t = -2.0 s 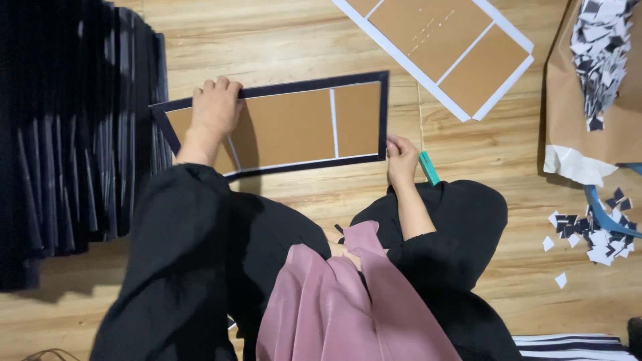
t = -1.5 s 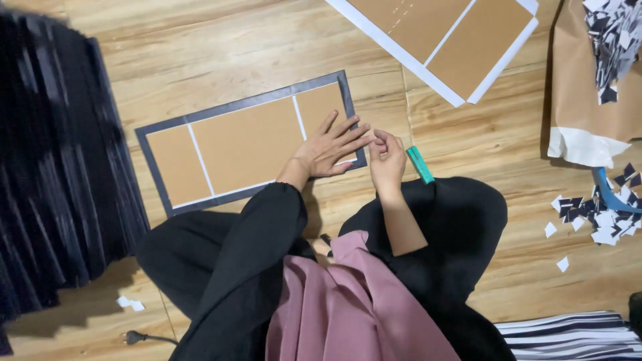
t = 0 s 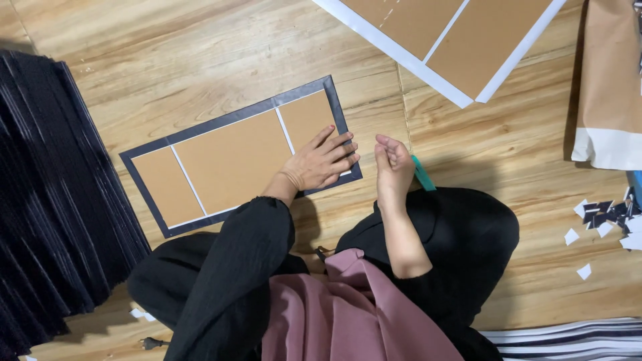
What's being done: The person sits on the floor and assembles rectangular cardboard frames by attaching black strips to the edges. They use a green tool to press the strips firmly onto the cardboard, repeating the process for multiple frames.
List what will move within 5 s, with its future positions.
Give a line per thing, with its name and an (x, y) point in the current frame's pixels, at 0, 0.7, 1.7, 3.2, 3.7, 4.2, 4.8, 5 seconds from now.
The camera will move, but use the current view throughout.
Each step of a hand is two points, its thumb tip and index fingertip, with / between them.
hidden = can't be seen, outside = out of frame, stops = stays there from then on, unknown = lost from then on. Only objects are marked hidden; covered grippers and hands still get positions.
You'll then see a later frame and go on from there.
black-edged cardboard frame: (237, 160) (232, 165) (233, 170) outside hidden hidden hidden hidden
cardboard panel with white flaps: (426, 25) (426, 25) (426, 25) (426, 25) outside (313, 29) (225, 115) (225, 112)
green pressing tool: (423, 174) (334, 82) hidden (401, 184) stops
left hand: (341, 172)/(358, 157) (343, 169)/(343, 159) (190, 191)/(153, 139) outside unknown
right hand: (378, 148)/(379, 137) (332, 93)/(332, 73) (332, 146)/(336, 114) (267, 141)/(250, 106) (423, 19)/outside (325, 102)/(337, 67) (327, 137)/(353, 105) (320, 154)/(344, 126)

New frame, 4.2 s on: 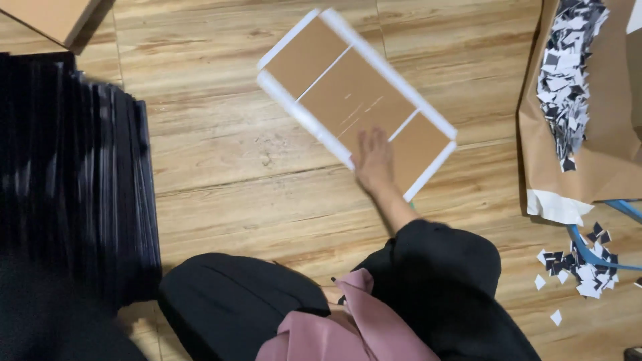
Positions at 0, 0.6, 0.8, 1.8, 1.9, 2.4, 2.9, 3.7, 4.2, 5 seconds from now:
cardboard panel with white flaps: (357, 103) (286, 151) (287, 150) (291, 146) (286, 144) (278, 146) (271, 144) (267, 144) stops
green pressing tool: (412, 207) (412, 207) (412, 207) (412, 207) hidden hidden hidden (396, 218) (364, 133) (285, 78)
left hand: (19, 76)/outside (299, 175)/(280, 143) (298, 176)/(284, 141) (298, 160)/(332, 115) (292, 149)/(320, 101) (291, 95)/(303, 86) (314, 171)/(320, 132) (321, 163)/(321, 135) (317, 160)/(318, 136) (316, 158)/(314, 143)
right hand: (352, 155)/(363, 132) (351, 181)/(374, 158) (344, 194)/(366, 173) (341, 191)/(351, 157) (342, 193)/(348, 154) (339, 193)/(336, 147) (339, 195)/(332, 150) (409, 235)/(407, 219) (375, 143)/(376, 135) (294, 91)/(291, 78)

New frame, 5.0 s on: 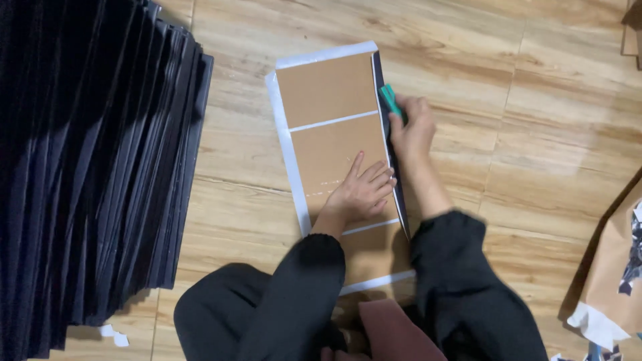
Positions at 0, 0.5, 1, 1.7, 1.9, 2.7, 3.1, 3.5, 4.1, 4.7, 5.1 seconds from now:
cardboard panel with white flaps: (343, 170) (343, 172) (342, 171) (345, 173) (346, 171) (351, 174) (358, 171) (356, 175) (356, 173) (352, 171) (345, 171)
green pressing tool: (391, 101) (373, 105) (383, 61) (402, 179) (404, 187) (424, 235) (427, 251) (428, 204) (415, 200) (413, 270) (400, 107)
left hand: (386, 202)/(390, 184) (386, 197)/(390, 182) (387, 200)/(387, 188) (391, 201)/(392, 189) (389, 204)/(394, 184) (387, 199)/(403, 180) (392, 194)/(410, 180) (384, 193)/(409, 173) (384, 191)/(412, 169) (383, 188)/(403, 173) (382, 188)/(388, 179)
right hand: (391, 116)/(395, 102) (374, 117)/(375, 102) (383, 79)/(387, 63) (401, 187)/(402, 174) (404, 197)/(406, 185) (418, 241)/(421, 229) (418, 255)/(435, 246) (418, 210)/(426, 201) (410, 208)/(413, 197) (412, 277)/(415, 262) (394, 122)/(401, 109)

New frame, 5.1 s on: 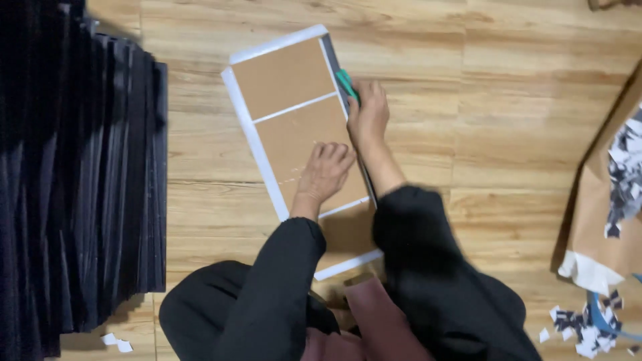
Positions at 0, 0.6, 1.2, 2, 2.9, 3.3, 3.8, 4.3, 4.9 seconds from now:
cardboard panel with white flaps: (309, 155) (310, 154) (309, 158) (309, 160) (309, 156) (314, 161) (307, 166) (309, 170) (310, 175)
green pressing tool: (347, 84) (332, 74) (328, 67) (343, 119) (370, 216) (449, 215) (483, 229) (485, 234) (485, 234)
left hand: (347, 167)/(352, 157) (346, 163)/(356, 146) (343, 164)/(355, 149) (346, 166)/(349, 158) (344, 160)/(356, 131) (352, 202)/(391, 175) (354, 204)/(359, 197) unknown
right hand: (349, 100)/(352, 86) (335, 90)/(335, 73) (329, 79)/(330, 60) (347, 129)/(346, 113) (376, 225)/(375, 213) (450, 235)/(467, 229) (473, 236)/(503, 230) (510, 260)/(444, 228) (376, 240)/(401, 217)

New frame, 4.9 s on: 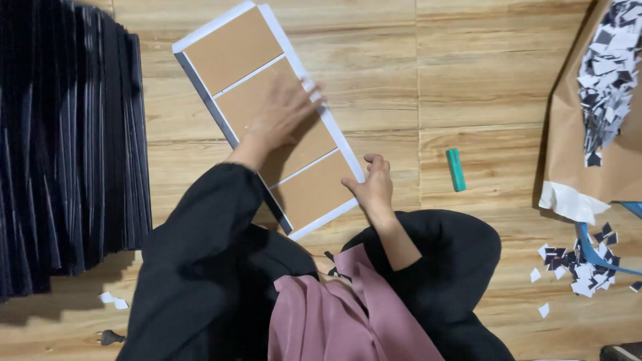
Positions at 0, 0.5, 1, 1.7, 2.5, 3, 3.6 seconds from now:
cardboard panel with white flaps: (273, 120) (272, 121) (262, 125) (253, 126) (257, 123) (256, 132) (260, 132)
green pressing tool: (456, 169) (456, 169) (456, 169) (323, 159) (347, 161) (306, 128) (311, 159)
left hand: (295, 141)/(319, 95) (289, 146)/(324, 111) (307, 157)/(318, 120) (296, 140)/(306, 119) (294, 138)/(304, 122) (288, 137)/(299, 108) (278, 109)/(286, 76)
right hand: (345, 182)/(368, 158) (341, 183)/(341, 150) (402, 159)/(425, 140) (328, 164)/(328, 159) (350, 178)/(352, 171) (311, 137)/(312, 130) (314, 159)/(313, 150)

